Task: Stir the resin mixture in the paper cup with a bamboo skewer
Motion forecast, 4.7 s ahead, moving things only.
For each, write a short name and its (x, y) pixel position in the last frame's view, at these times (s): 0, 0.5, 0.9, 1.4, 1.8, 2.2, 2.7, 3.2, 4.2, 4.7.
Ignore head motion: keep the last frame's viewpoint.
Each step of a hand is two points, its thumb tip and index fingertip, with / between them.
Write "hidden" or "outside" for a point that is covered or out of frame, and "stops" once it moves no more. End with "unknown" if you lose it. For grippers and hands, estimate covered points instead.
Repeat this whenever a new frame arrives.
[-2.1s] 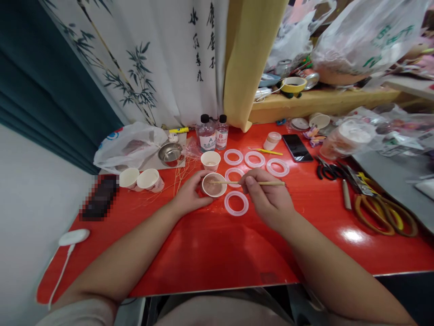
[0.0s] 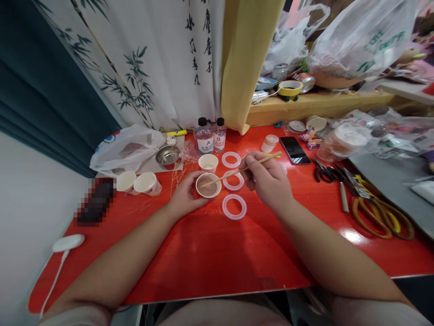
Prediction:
bamboo skewer: (240, 170) (244, 172) (243, 173) (235, 168) (244, 160) (253, 157) (260, 154) (272, 147) (277, 146) (278, 147)
right hand: (244, 155)/(242, 170) (243, 163)/(240, 178) (242, 164)/(240, 178) (246, 153)/(247, 160) (259, 147)/(258, 154) (266, 141)/(266, 151) (276, 136)/(279, 147) (289, 128)/(289, 143) (292, 127)/(290, 142) (294, 124)/(291, 142)

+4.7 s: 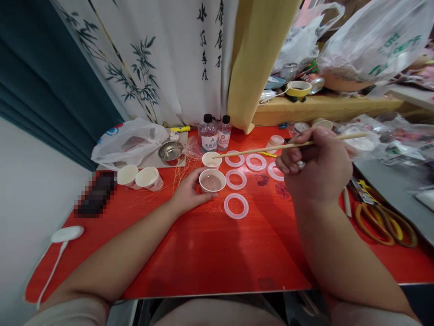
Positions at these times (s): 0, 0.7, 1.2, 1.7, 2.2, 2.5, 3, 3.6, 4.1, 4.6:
bamboo skewer: (289, 147) (248, 175) (249, 173) (250, 171) (248, 173) (248, 173) (248, 171) (243, 164) (255, 158) (270, 147)
right hand: (308, 124)/(303, 143) (242, 167)/(244, 181) (245, 163)/(244, 178) (246, 161)/(245, 176) (247, 161)/(245, 176) (245, 162)/(244, 178) (246, 161)/(244, 177) (255, 146)/(255, 156) (270, 140)/(270, 152) (284, 121)/(285, 139)

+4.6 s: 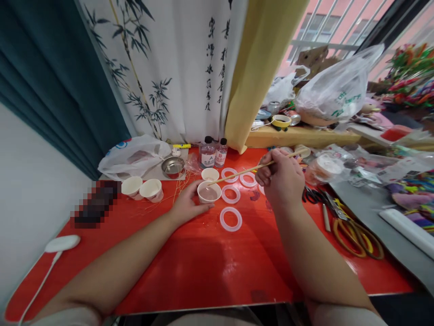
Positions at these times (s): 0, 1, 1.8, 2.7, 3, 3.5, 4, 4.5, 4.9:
bamboo skewer: (258, 168) (272, 164) (272, 165) (261, 171) (259, 171) (242, 178) stops
right hand: (267, 150)/(269, 163) (286, 144)/(282, 161) (284, 143)/(278, 163) (268, 152)/(265, 169) (265, 153)/(263, 169) (241, 164)/(238, 179) (238, 167)/(238, 181) (245, 164)/(242, 178) (245, 164)/(242, 178)

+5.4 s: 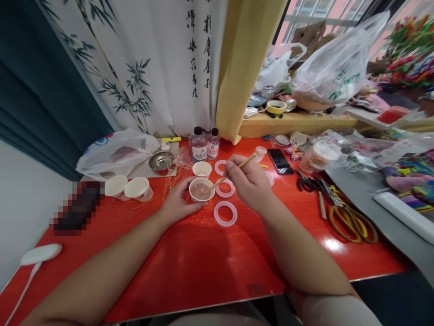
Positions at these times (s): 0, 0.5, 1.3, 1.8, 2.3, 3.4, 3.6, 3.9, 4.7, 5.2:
bamboo skewer: (231, 173) (227, 173) (229, 176) (228, 174) (226, 177) (234, 161) (240, 158) (246, 155) (256, 153) (260, 156)
left hand: (206, 203)/(200, 181) (206, 203)/(200, 180) (205, 202)/(203, 181) (203, 200)/(200, 179) (204, 200)/(200, 179) (203, 195)/(191, 177) (204, 197)/(193, 178) (204, 197)/(195, 178) (206, 198)/(198, 180) (206, 200)/(200, 180)
right hand: (225, 161)/(226, 177) (223, 163)/(224, 178) (220, 168)/(223, 182) (223, 166)/(222, 180) (223, 164)/(222, 179) (247, 147)/(248, 154) (254, 142)/(255, 151) (260, 139)/(261, 150) (270, 138)/(271, 148) (272, 136)/(271, 151)

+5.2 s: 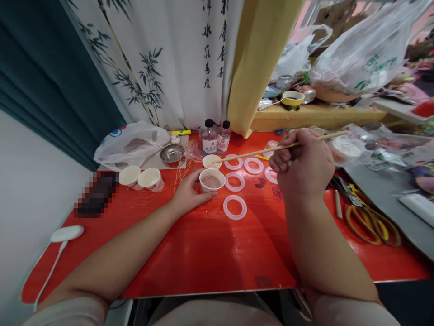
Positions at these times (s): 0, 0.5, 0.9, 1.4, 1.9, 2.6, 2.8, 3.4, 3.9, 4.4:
bamboo skewer: (278, 149) (286, 148) (288, 148) (242, 167) (245, 168) (244, 167) (244, 167) (239, 168) (242, 166) (243, 166)
right hand: (294, 128)/(292, 144) (301, 122)/(295, 146) (302, 123)/(296, 146) (236, 159)/(237, 172) (240, 156)/(241, 171) stops

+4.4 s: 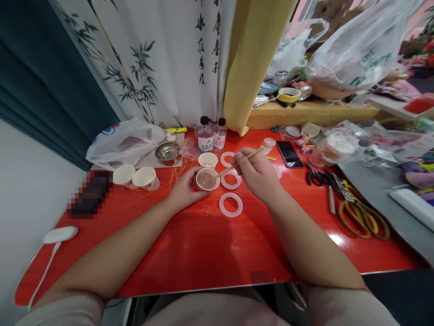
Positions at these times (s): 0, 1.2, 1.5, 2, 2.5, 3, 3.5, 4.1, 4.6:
right hand: (233, 153)/(233, 167) (241, 151)/(236, 167) (242, 149)/(239, 165) (245, 146)/(241, 164) (236, 155)/(233, 170) (231, 158)/(230, 172) stops

